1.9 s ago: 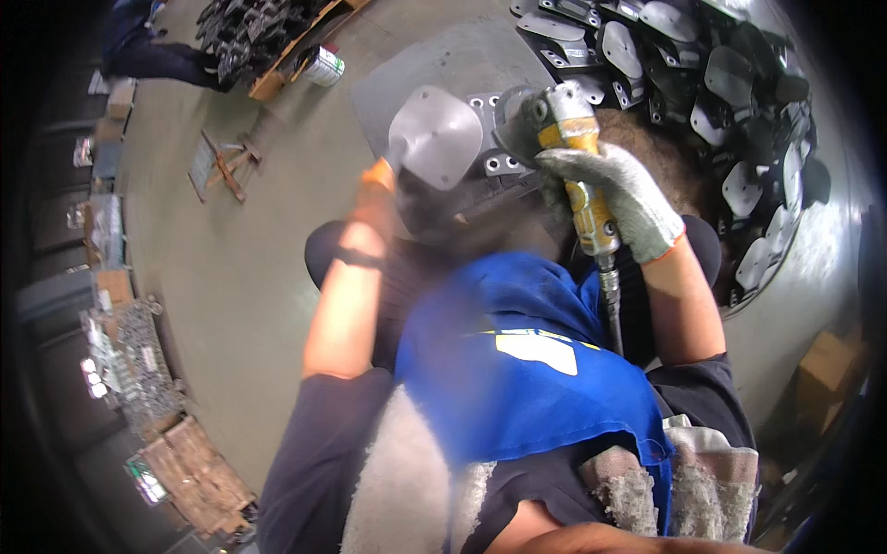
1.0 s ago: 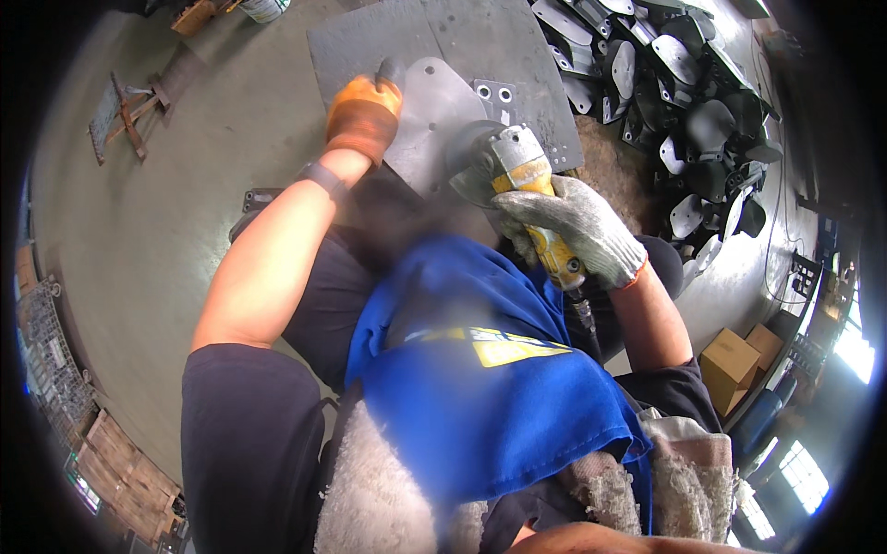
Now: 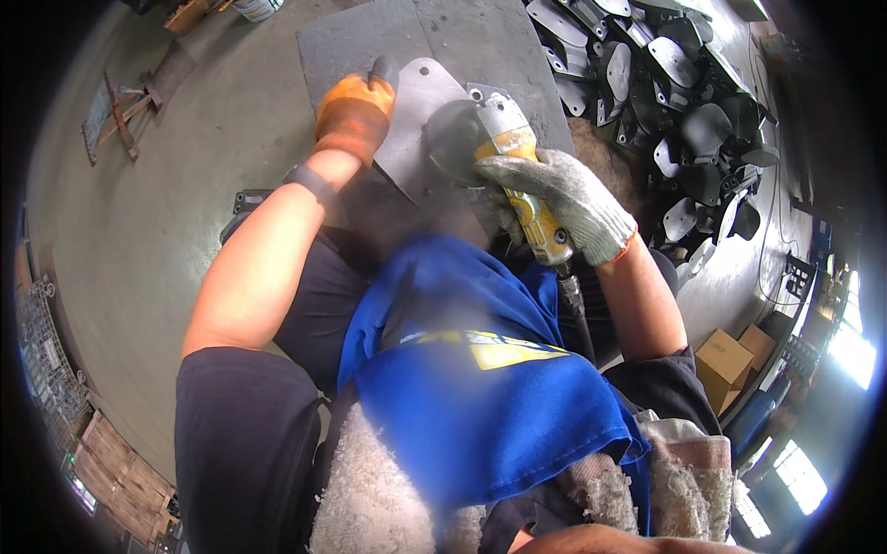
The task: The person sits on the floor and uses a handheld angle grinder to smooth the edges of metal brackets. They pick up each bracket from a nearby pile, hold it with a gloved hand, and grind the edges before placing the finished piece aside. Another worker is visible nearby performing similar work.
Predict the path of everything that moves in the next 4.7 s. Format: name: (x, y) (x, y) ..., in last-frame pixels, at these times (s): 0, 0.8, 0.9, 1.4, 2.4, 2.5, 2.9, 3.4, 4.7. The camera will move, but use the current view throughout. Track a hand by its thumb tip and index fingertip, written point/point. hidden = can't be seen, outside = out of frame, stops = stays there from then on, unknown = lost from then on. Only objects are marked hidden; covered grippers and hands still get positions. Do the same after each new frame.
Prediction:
yellow angle grinder: (520, 169) (560, 228) (555, 231) (527, 230) (548, 225) (546, 224) (551, 219) (549, 198) (540, 215)
gray metal bracket with rounded plate: (427, 125) (410, 121) (401, 118) (399, 118) (405, 120) (404, 119) (402, 119) (402, 118) (380, 122)
left hand: (377, 66)/(365, 93) (381, 50)/(357, 59) (375, 47)/(352, 56) (361, 55)/(347, 57) (364, 52)/(351, 58) (364, 53)/(350, 56) (361, 56)/(347, 59) (366, 56)/(350, 58) (345, 55)/(330, 60)
right hand: (495, 170)/(490, 181) (538, 239)/(533, 236) (535, 245)/(530, 244) (501, 248)/(511, 254) (523, 236)/(523, 236) (520, 236)/(520, 236) (523, 230)/(524, 232) (530, 219)/(522, 205) (519, 221)/(522, 234)

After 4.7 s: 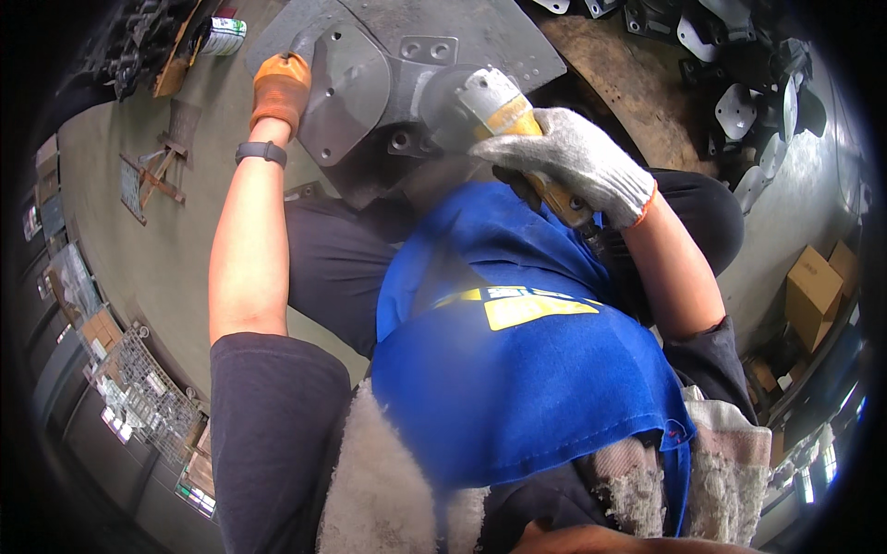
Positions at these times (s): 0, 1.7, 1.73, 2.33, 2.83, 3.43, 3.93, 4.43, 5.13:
yellow angle grinder: (516, 138) (519, 151) (519, 151) (594, 131) (580, 85) (491, 87) (483, 90) (476, 82) (766, 85)
gray metal bracket with rounded plate: (364, 94) (363, 94) (364, 94) (356, 97) (387, 84) (214, 140) (288, 158) (303, 168) hidden
left hand: (298, 54)/(292, 63) (299, 55)/(292, 68) (298, 54)/(293, 67) (293, 59)/(287, 70) (322, 72)/(333, 66) (175, 145)/(189, 154) (276, 147)/(287, 146) (276, 151)/(288, 150) outside
right hand: (485, 154)/(507, 165) (482, 171)/(509, 179) (483, 171)/(510, 179) (561, 162)/(558, 136) (570, 66)/(547, 64) (476, 74)/(471, 87) (443, 96)/(466, 111) (434, 115)/(450, 94) (777, 86)/(735, 44)

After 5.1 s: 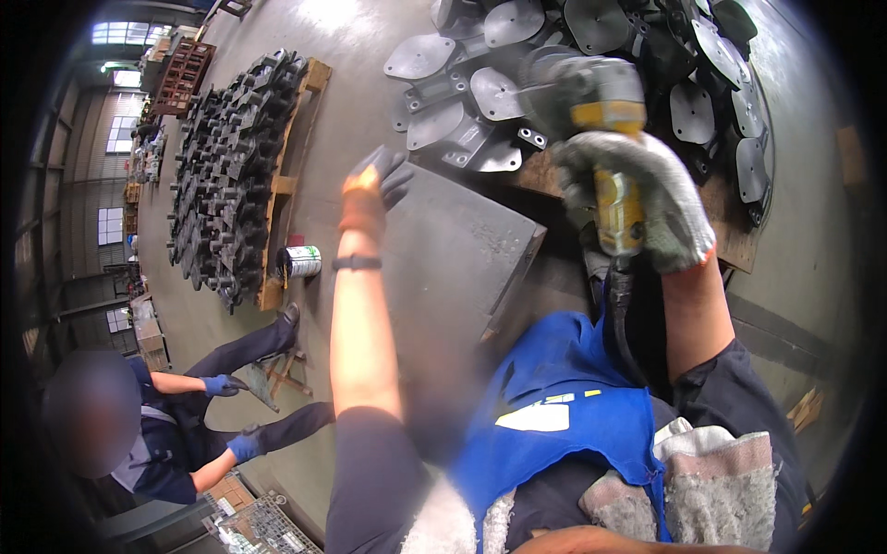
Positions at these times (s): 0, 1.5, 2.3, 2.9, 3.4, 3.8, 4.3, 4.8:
yellow angle grinder: (611, 150) (653, 123) (521, 297) (482, 289) (463, 288) (460, 283) (470, 284) (435, 287)
gray metal bracket with rounded plate: (499, 97) (444, 167) (432, 250) stops
left hand: (380, 151)/(386, 149) (418, 154)/(416, 163) (367, 271)/(370, 280) (370, 269)/(378, 274) stops
right hand: (613, 143)/(572, 144) (669, 114)/(618, 107) (495, 306)/(505, 300) (457, 296)/(478, 292) (444, 298)/(471, 296) (439, 289)/(460, 289) (447, 288)/(468, 286) (408, 294)/(436, 290)

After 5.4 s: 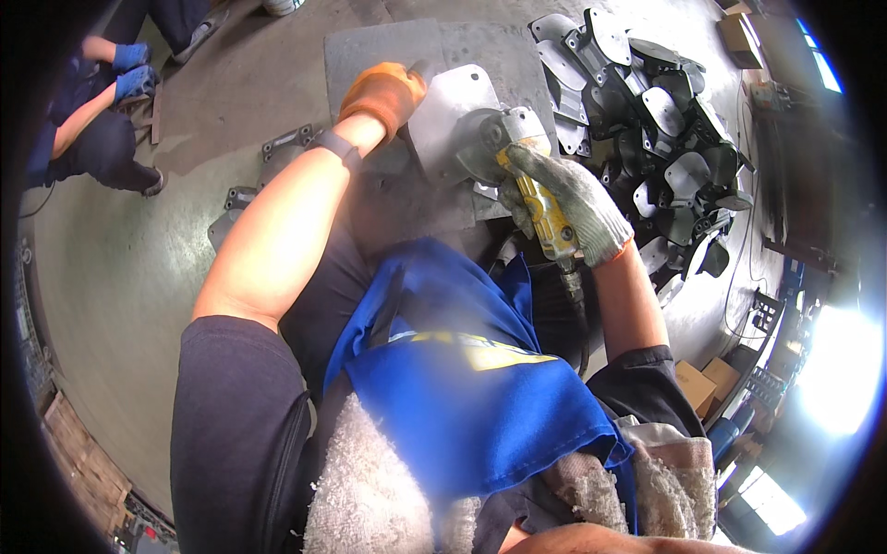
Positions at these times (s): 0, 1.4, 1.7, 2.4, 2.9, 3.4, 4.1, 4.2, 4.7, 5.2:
yellow angle grinder: (534, 177) (521, 192) (525, 193) (526, 193) (522, 196) (553, 218) (542, 189) (535, 183) (531, 187) (547, 225)
left hand: (410, 74)/(399, 82) (409, 75)/(398, 81) (409, 74)/(395, 80) (408, 72)/(395, 79) (410, 66)/(391, 79) (410, 93)/(399, 89) (420, 72)/(416, 71) (416, 77)/(410, 74) (428, 72)/(421, 74) (432, 80)/(425, 76)
right hand: (520, 162)/(510, 172) (507, 182)/(502, 197) (511, 185)/(508, 200) (509, 184)/(501, 192) (506, 179)/(497, 196) (542, 207)/(528, 216) (528, 180)/(518, 203) (522, 173)/(510, 197) (511, 177)/(506, 191) (538, 220)/(531, 225)

